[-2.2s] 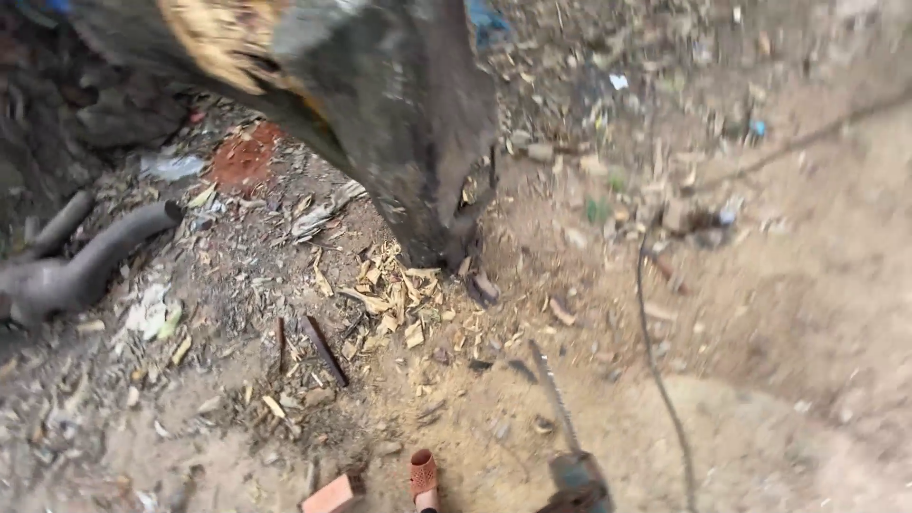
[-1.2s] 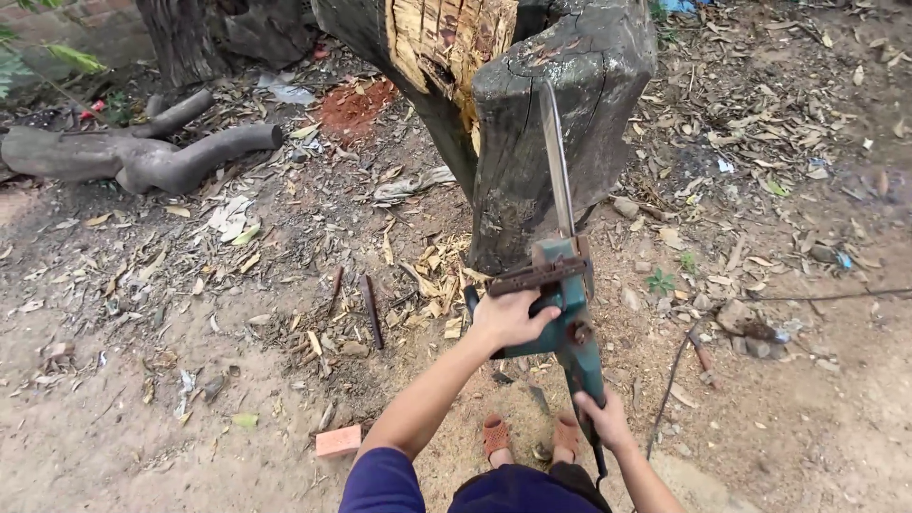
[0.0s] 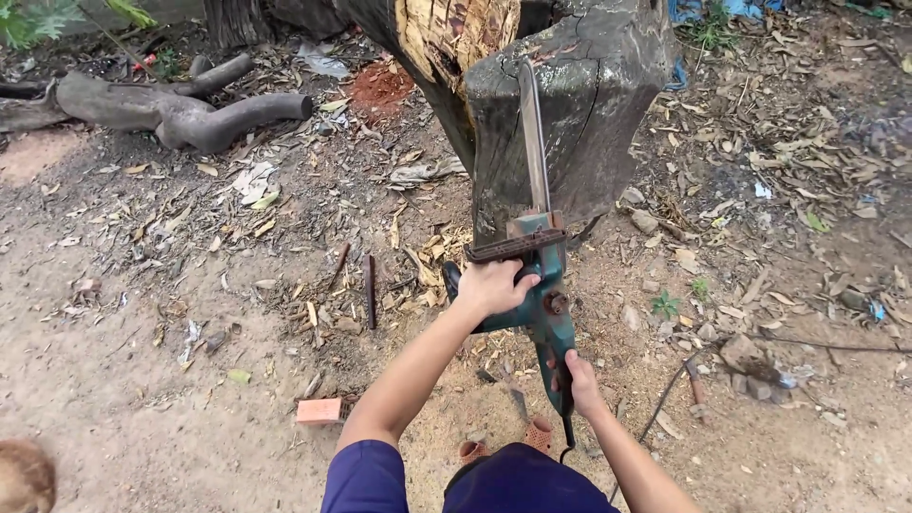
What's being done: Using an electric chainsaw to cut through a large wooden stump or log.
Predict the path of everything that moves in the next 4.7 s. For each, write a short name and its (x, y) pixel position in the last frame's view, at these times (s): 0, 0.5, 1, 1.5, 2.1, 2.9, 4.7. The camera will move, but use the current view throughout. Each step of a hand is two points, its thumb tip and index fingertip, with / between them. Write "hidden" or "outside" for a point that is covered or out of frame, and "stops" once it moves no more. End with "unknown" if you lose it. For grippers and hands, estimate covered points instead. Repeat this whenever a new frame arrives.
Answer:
teal electric chainsaw: (543, 259) (535, 282) (535, 250) (535, 247) (528, 279) (533, 265) (531, 274)
left hand: (536, 283)/(521, 276) (527, 300)/(507, 305) (526, 270)/(513, 264) (521, 266)/(510, 259) (511, 301)/(501, 294) (517, 288)/(504, 284) (460, 274)/(454, 248)
right hand: (570, 347)/(547, 366) (562, 369)/(539, 389) (566, 335)/(541, 354) (564, 333)/(540, 351) (554, 363)/(530, 379) (561, 352)/(537, 368) (556, 370)/(552, 360)

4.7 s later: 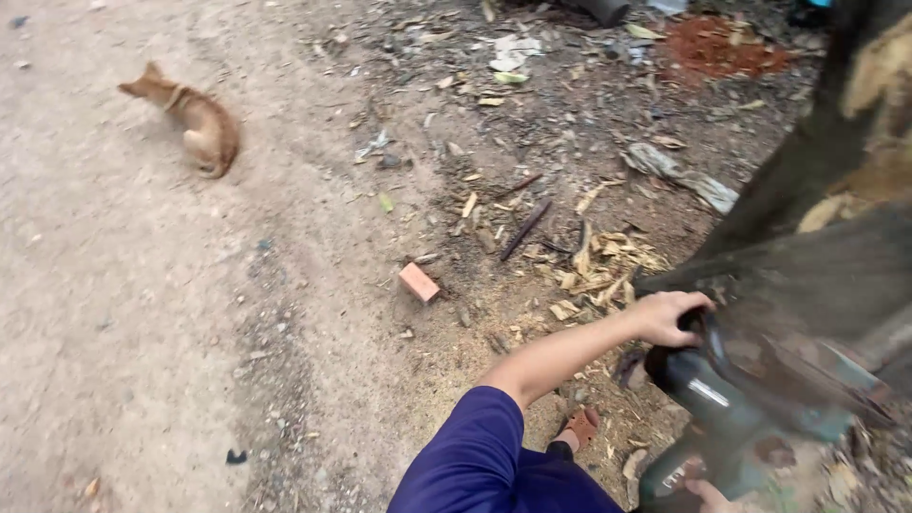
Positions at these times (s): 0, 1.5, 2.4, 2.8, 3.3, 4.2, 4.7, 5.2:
teal electric chainsaw: (770, 406) (781, 402) (739, 426) (767, 414) (763, 420) (741, 418) (855, 378) (821, 395)
left hand: (701, 341)/(715, 309) (718, 315)/(697, 322) (675, 348)/(657, 354) (702, 337)/(679, 343) (699, 333)/(689, 335) (683, 344)/(671, 347) (764, 298)/(743, 303) (740, 309)/(719, 315)
right hand: (685, 491)/(687, 477) (675, 472)/(680, 469) (641, 501)/(643, 500) (675, 498)/(683, 499) (672, 490)/(678, 492) (655, 476)/(656, 488) (737, 450)/(738, 462) (721, 463)/(722, 471)

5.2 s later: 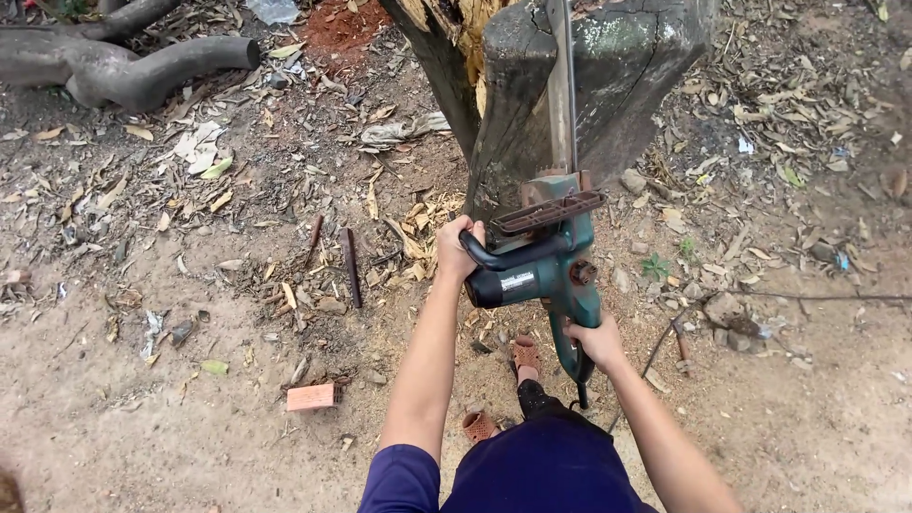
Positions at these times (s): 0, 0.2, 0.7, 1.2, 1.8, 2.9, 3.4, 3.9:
teal electric chainsaw: (564, 232) (562, 243) (554, 274) (552, 289) (554, 278) (554, 244) (548, 249) (527, 210)
left hand: (480, 225)/(474, 241) (479, 234)/(473, 249) (482, 260)/(474, 280) (479, 272)/(472, 289) (476, 266)/(470, 285) (477, 232)/(471, 252) (474, 240)/(468, 260) (458, 197)/(457, 202)
right hand: (565, 331)/(570, 335) (564, 342)/(568, 346) (562, 375)/(563, 361) (556, 383)/(558, 370) (562, 380)/(565, 373) (562, 346)/(567, 345) (557, 350)/(562, 349) (556, 306)/(558, 304)

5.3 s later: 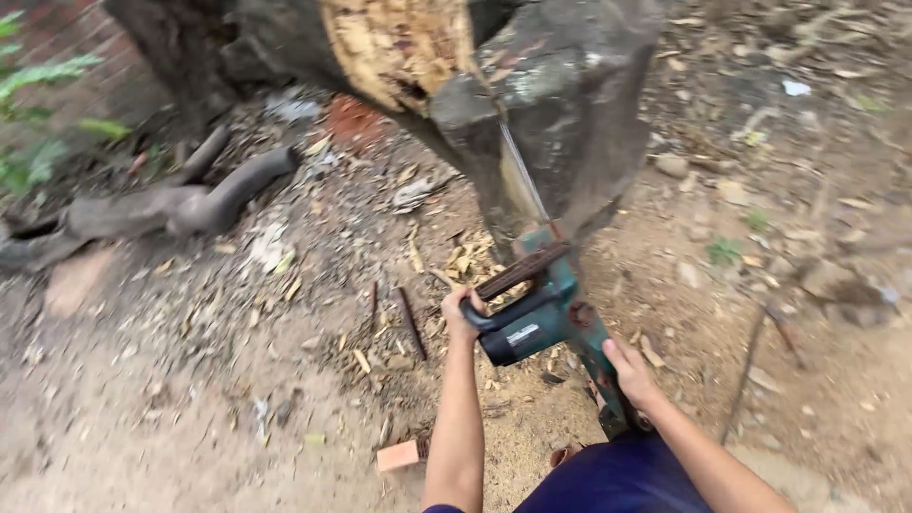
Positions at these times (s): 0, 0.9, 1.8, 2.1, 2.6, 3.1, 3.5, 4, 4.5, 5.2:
teal electric chainsaw: (550, 278) (547, 272) (586, 318) (564, 295) (540, 243) (563, 304) (564, 323) (561, 330) stops
left hand: (481, 296)/(484, 305) (467, 296)/(455, 299) unknown
right hand: (605, 343)/(591, 347) (599, 335)/(589, 316) (625, 374)/(618, 382) (610, 353)/(600, 373) (598, 305)/(587, 331) (609, 363)/(600, 391) (610, 381)/(598, 414) (611, 388)/(598, 408) (611, 393)/(598, 420) (610, 392)/(596, 423)

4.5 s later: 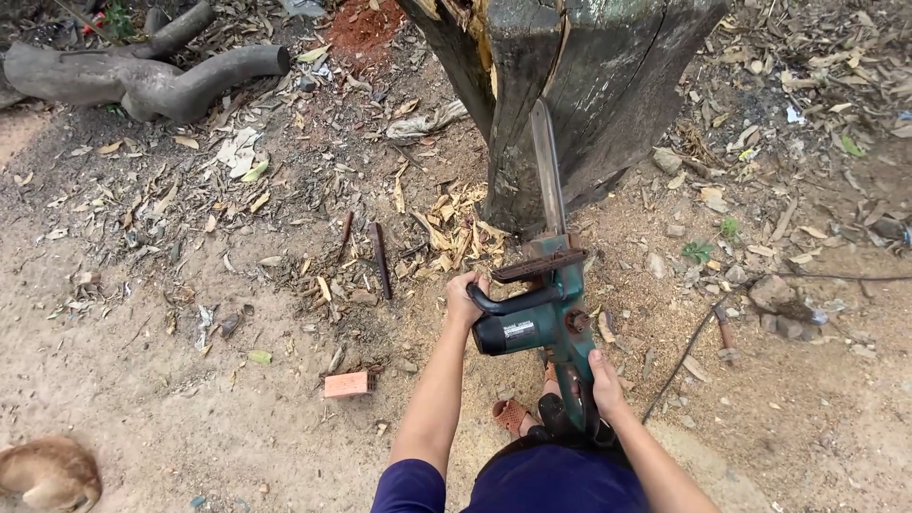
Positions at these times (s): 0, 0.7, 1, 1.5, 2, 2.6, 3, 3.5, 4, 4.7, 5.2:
teal electric chainsaw: (559, 282) (558, 278) (572, 228) (567, 243) (564, 252) (567, 266) (563, 258) (565, 255) (568, 226) (556, 237) (556, 250)
left hand: (485, 277)/(480, 294) (486, 275)/(481, 293) (492, 231)/(487, 248) (488, 241)/(483, 258) (486, 252)/(482, 268) (491, 258)/(491, 274) (484, 250)/(484, 268) (486, 241)/(483, 247) (492, 219)/(489, 235) (479, 224)/(475, 247) (485, 236)/(481, 259)
right hand: (594, 347)/(574, 370) (595, 345)/(573, 371) (610, 293)/(590, 317) (603, 304)/(584, 331) (598, 320)/(580, 344) (618, 319)/(589, 339) (605, 312)/(574, 333) (593, 317)/(583, 321) (599, 289)/(580, 312) (591, 300)/(571, 325) (590, 309)/(580, 329)

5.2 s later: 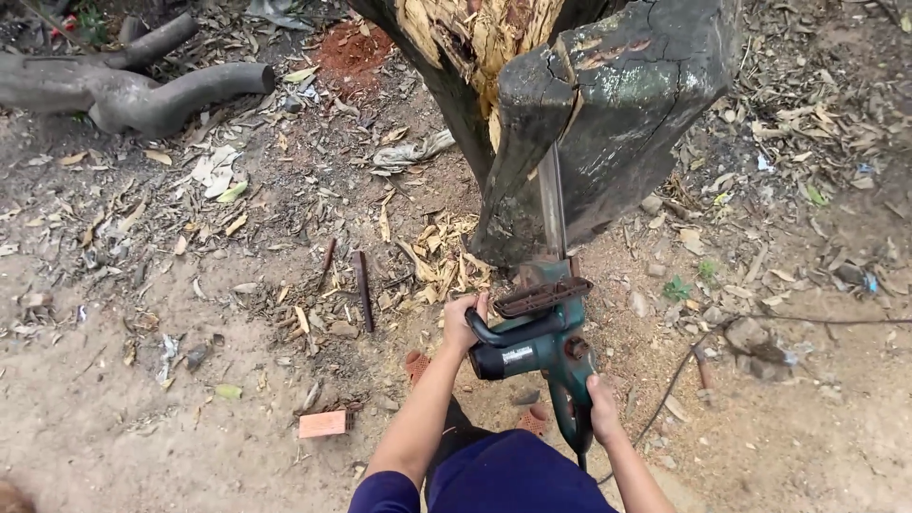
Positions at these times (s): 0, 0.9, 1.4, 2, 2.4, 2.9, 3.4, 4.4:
teal electric chainsaw: (557, 311) (556, 332) (557, 329) (546, 247) (552, 260) (558, 299) (559, 320) (556, 337)
left hand: (486, 295)/(482, 318) (487, 323)/(487, 343) (486, 320)/(486, 341) (471, 231)/(467, 248) (476, 259)/(471, 276) (484, 291)/(480, 312) (487, 310)/(480, 335) (486, 330)/(476, 354)
right hand: (590, 371)/(579, 391) (596, 395)/(567, 418) (596, 388)/(570, 414) (587, 306)/(570, 324) (594, 330)/(576, 343) (597, 363)/(579, 379) (599, 387)/(578, 417) (594, 406)/(575, 437)

